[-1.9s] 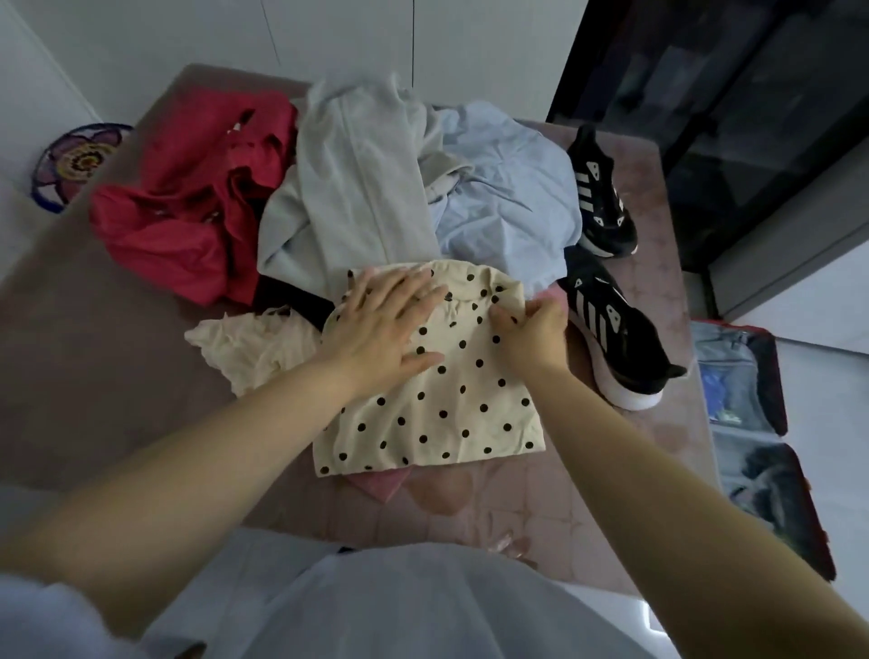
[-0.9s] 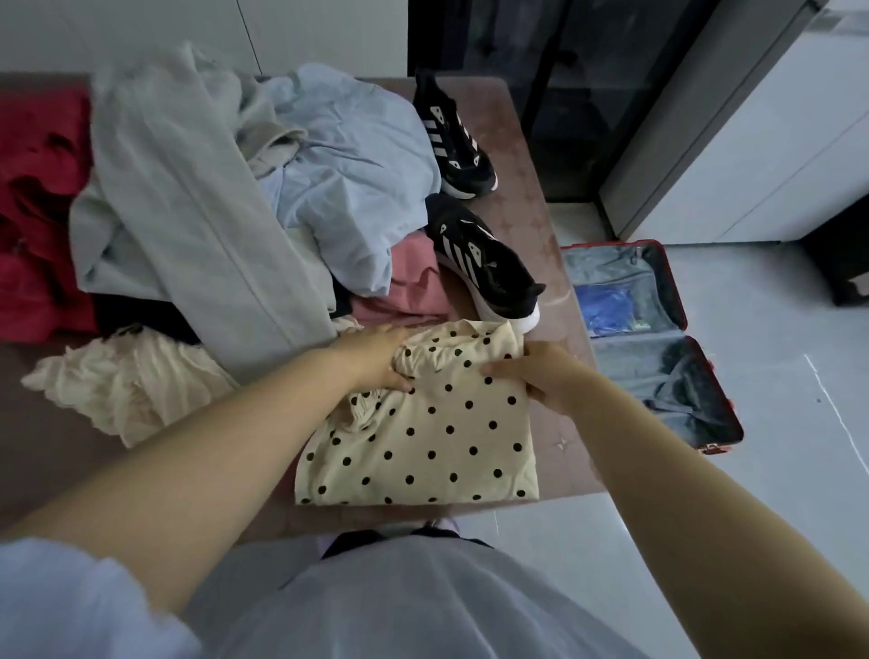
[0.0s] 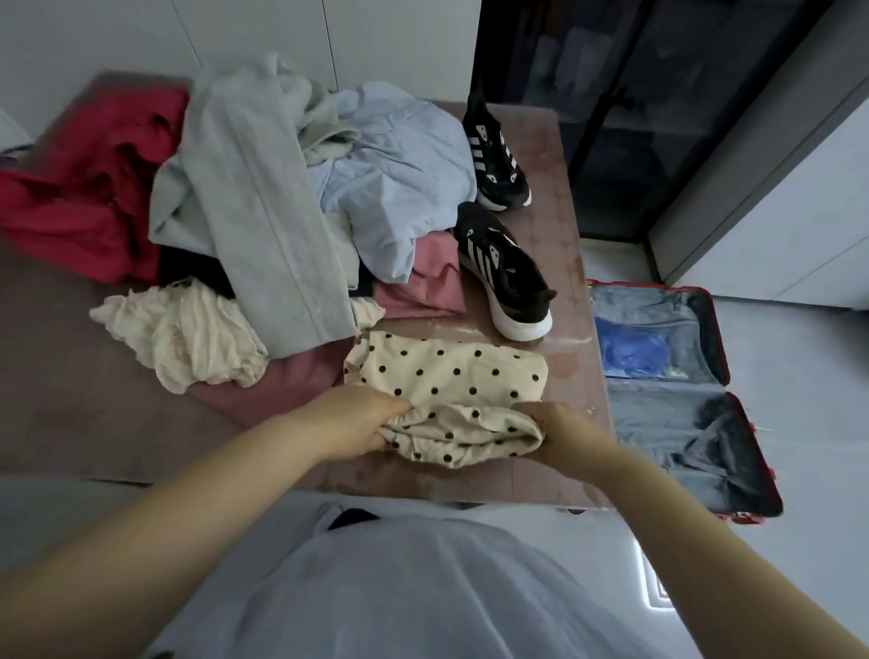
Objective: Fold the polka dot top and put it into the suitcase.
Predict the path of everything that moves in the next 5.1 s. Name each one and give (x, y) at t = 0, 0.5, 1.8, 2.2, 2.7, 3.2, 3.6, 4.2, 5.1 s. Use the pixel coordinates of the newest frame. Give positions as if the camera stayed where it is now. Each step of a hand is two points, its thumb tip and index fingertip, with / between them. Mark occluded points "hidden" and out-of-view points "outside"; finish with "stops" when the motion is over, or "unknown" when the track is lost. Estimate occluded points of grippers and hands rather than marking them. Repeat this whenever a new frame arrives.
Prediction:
cream polka dot top: (448, 398) (461, 394) (456, 436) (669, 487) (835, 521) (813, 439) (718, 409) (631, 410) (626, 410)
left hand: (388, 435)/(397, 418) (407, 361)/(429, 321) (406, 438)/(399, 408) (650, 494)/(625, 461) (793, 498)/(769, 479) (767, 433)/(745, 412) (671, 411)/(675, 390) (601, 417)/(620, 403) (614, 418)/(616, 404)
right hand: (508, 453)/(509, 449) (513, 370)/(542, 368) (524, 422)/(531, 412) (770, 483)/(744, 478) outside (867, 430)/(862, 432) (757, 424)/(747, 409) (659, 420)/(656, 413) (642, 432)/(640, 415)

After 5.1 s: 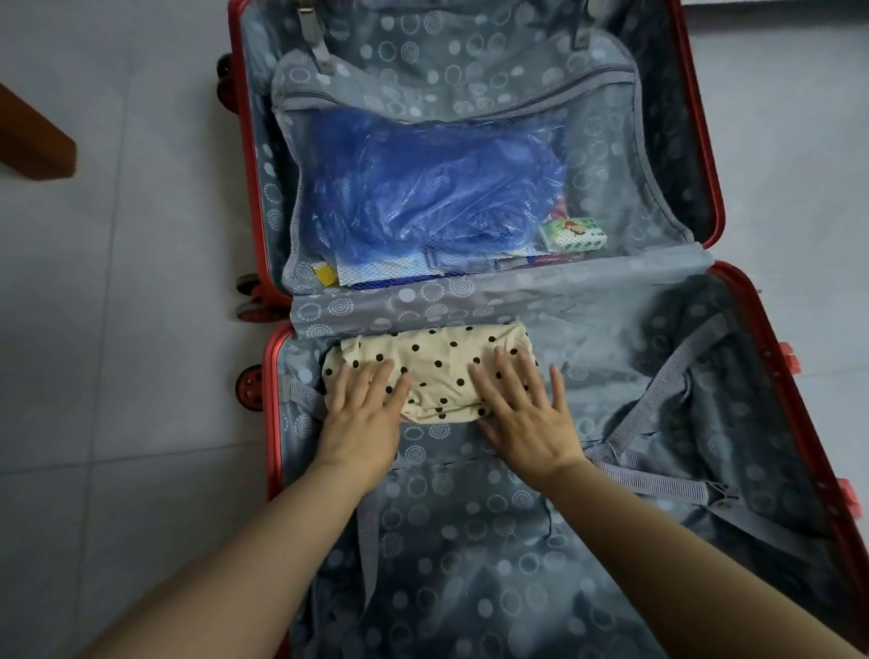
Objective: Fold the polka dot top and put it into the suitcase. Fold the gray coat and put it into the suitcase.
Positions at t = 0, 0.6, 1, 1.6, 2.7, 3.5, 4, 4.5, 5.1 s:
left hand: (396, 404)/(408, 357) (318, 542)/(316, 421) unknown
right hand: (484, 421)/(482, 371) (467, 597)/(472, 450) unknown

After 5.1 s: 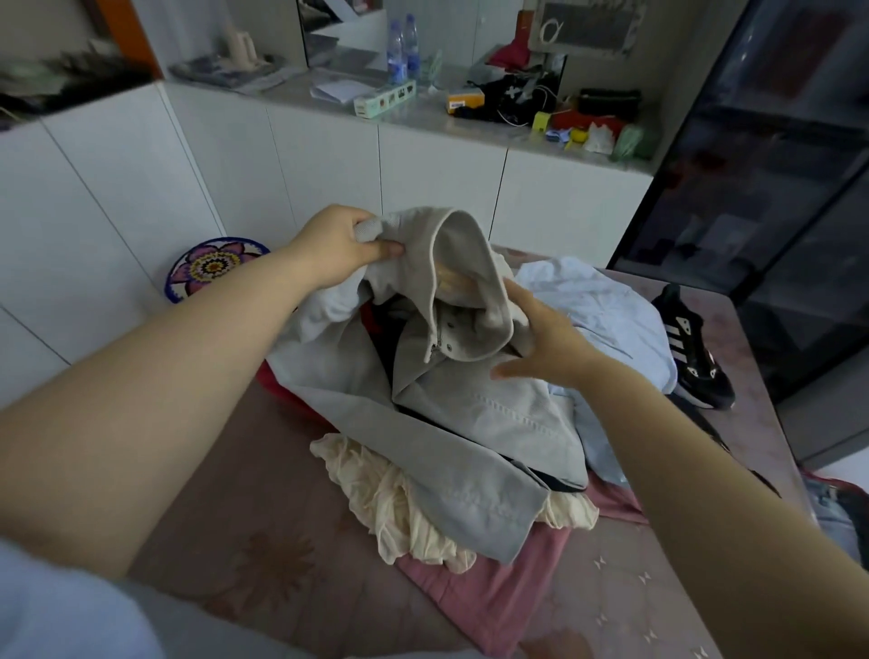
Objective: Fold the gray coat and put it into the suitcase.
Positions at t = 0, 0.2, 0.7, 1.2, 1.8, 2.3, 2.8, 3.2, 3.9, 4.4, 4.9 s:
light gray coat: (441, 380) (448, 373) (498, 309) (532, 377) (529, 400) (549, 378) (542, 356) (533, 356) (518, 334) (518, 336) (513, 330)
left hand: (406, 248)/(391, 245) (401, 240)/(387, 247) (434, 95)/(432, 127) (496, 224)/(488, 218) (508, 389)/(495, 312) (456, 291)/(440, 264) (480, 269)/(490, 218) (459, 367)/(408, 300) (325, 230)/(322, 173) (471, 356)/(475, 343) (488, 327)/(479, 331)
right hand: (480, 370)/(490, 288) (526, 289)/(520, 298) (738, 105)/(698, 162) (700, 257)/(707, 264) (613, 420)/(680, 406) (756, 363)/(757, 367) (669, 335)/(691, 319) (593, 433)/(642, 433) (787, 440)/(793, 428) (544, 376)/(606, 340) (619, 327)/(636, 295)

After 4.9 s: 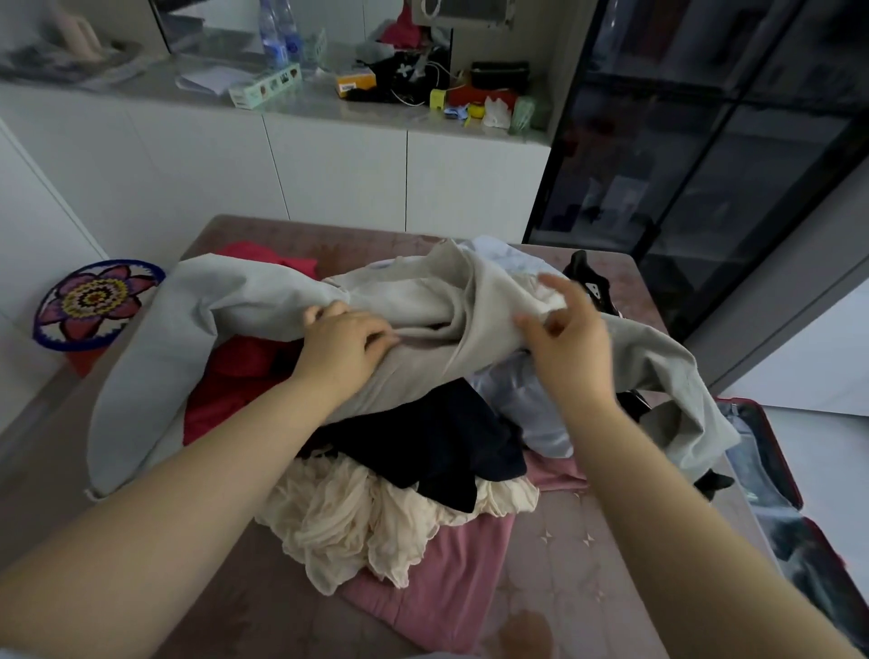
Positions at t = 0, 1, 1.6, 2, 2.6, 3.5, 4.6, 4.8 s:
light gray coat: (428, 326) (460, 393) (491, 448) (525, 487) (556, 506) (569, 509) (522, 516) (524, 517)
left hand: (399, 330)/(391, 334) (374, 389)/(366, 388) (400, 378)/(364, 408) (498, 599)/(474, 618) (527, 619)/(495, 574) (550, 592)/(478, 526) (354, 638)/(289, 575) (389, 586)/(348, 506)
right hand: (525, 311)/(536, 276) (562, 422)/(584, 422) (773, 411)/(753, 426) (636, 580)/(665, 532) (744, 648)/(727, 606) (549, 574)/(547, 554) outside/(502, 563) outside/(466, 573)

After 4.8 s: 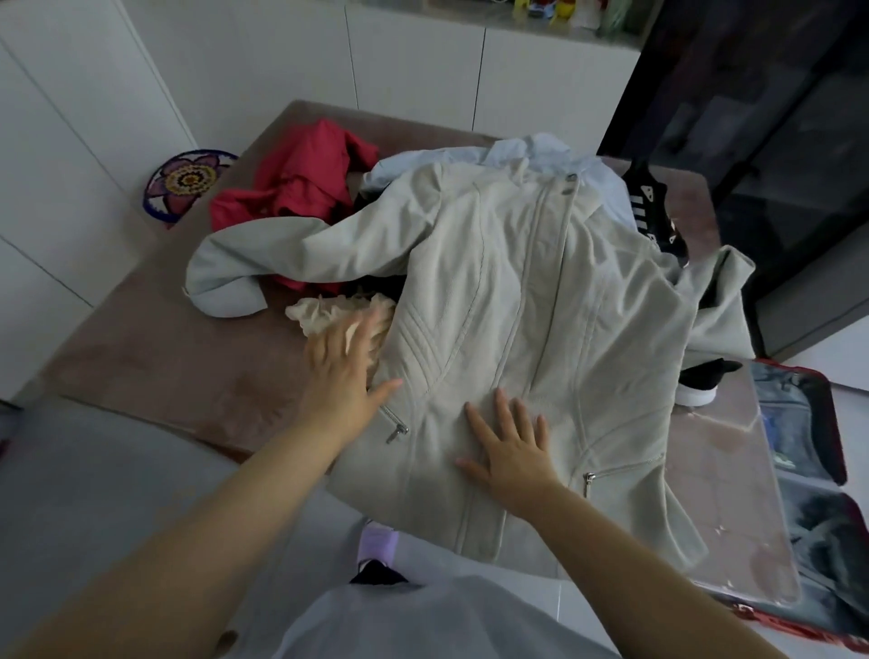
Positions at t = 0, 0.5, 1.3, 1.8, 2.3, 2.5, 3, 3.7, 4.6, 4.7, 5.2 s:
light gray coat: (523, 347) (522, 336) (480, 300) (488, 297) (492, 303) (497, 302) (433, 278) (529, 308) (486, 300) (488, 293) (499, 295)
left hand: (400, 380)/(375, 304) (294, 249)/(292, 236) (219, 222)/(208, 226) (184, 236)/(164, 249) (170, 283)/(150, 266) (188, 328)/(147, 305) (246, 201)/(252, 226) (406, 213)/(427, 184) (307, 201)/(298, 204) (312, 184)/(313, 170) (476, 265)/(480, 233)
right hand: (459, 456)/(466, 395) (412, 347)/(433, 288) (329, 199)/(323, 180) (325, 264)/(348, 200) (377, 299)/(361, 270) (379, 299)/(360, 270) (163, 283)/(241, 179) (699, 242)/(696, 221) (601, 226)/(602, 207) (628, 203)/(627, 180) (683, 292)/(761, 239)

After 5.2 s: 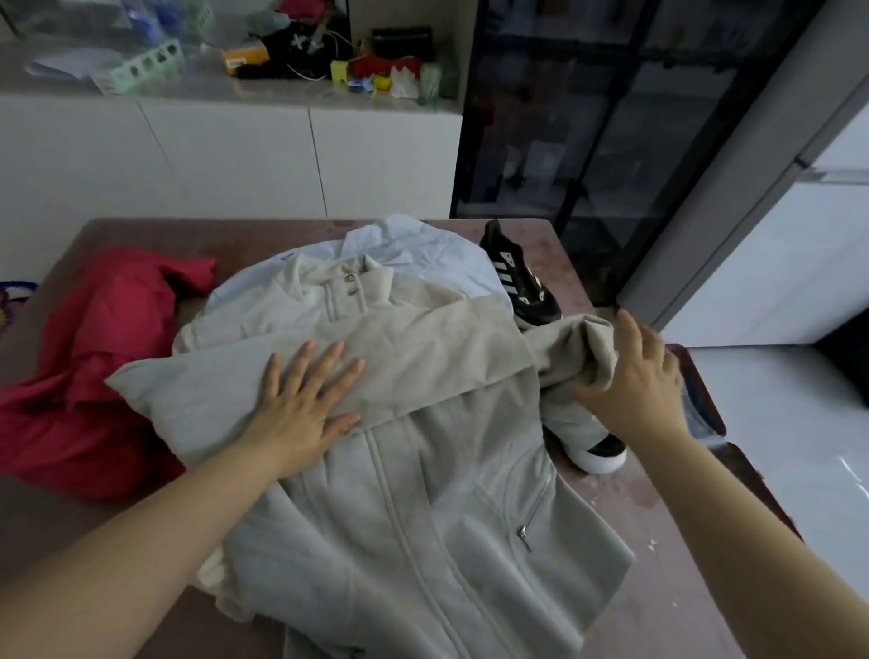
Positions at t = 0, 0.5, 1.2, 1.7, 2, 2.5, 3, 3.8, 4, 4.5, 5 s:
light gray coat: (394, 435) (401, 444) (443, 478) (417, 458) (418, 453) (432, 452) (397, 449) (391, 437) (399, 441) (405, 469) (393, 476)
left hand: (358, 406)/(354, 360) (494, 383)/(492, 326) (529, 331)/(474, 246) (423, 431)/(435, 356) (493, 429)/(441, 330) (350, 263)/(344, 261) (187, 389)/(210, 381) (201, 373)/(148, 366) (252, 400)/(224, 355) (325, 533)/(308, 468) (322, 640)/(271, 595)
right hand: (573, 382)/(621, 315) (582, 376)/(632, 373) (561, 275)/(526, 280) (550, 367)/(564, 331) (512, 353)/(515, 327) (520, 318)/(508, 279) (524, 332)/(518, 335) (510, 284)/(515, 272) (471, 364)/(462, 321) (502, 460)/(520, 393) (584, 540)/(580, 495)

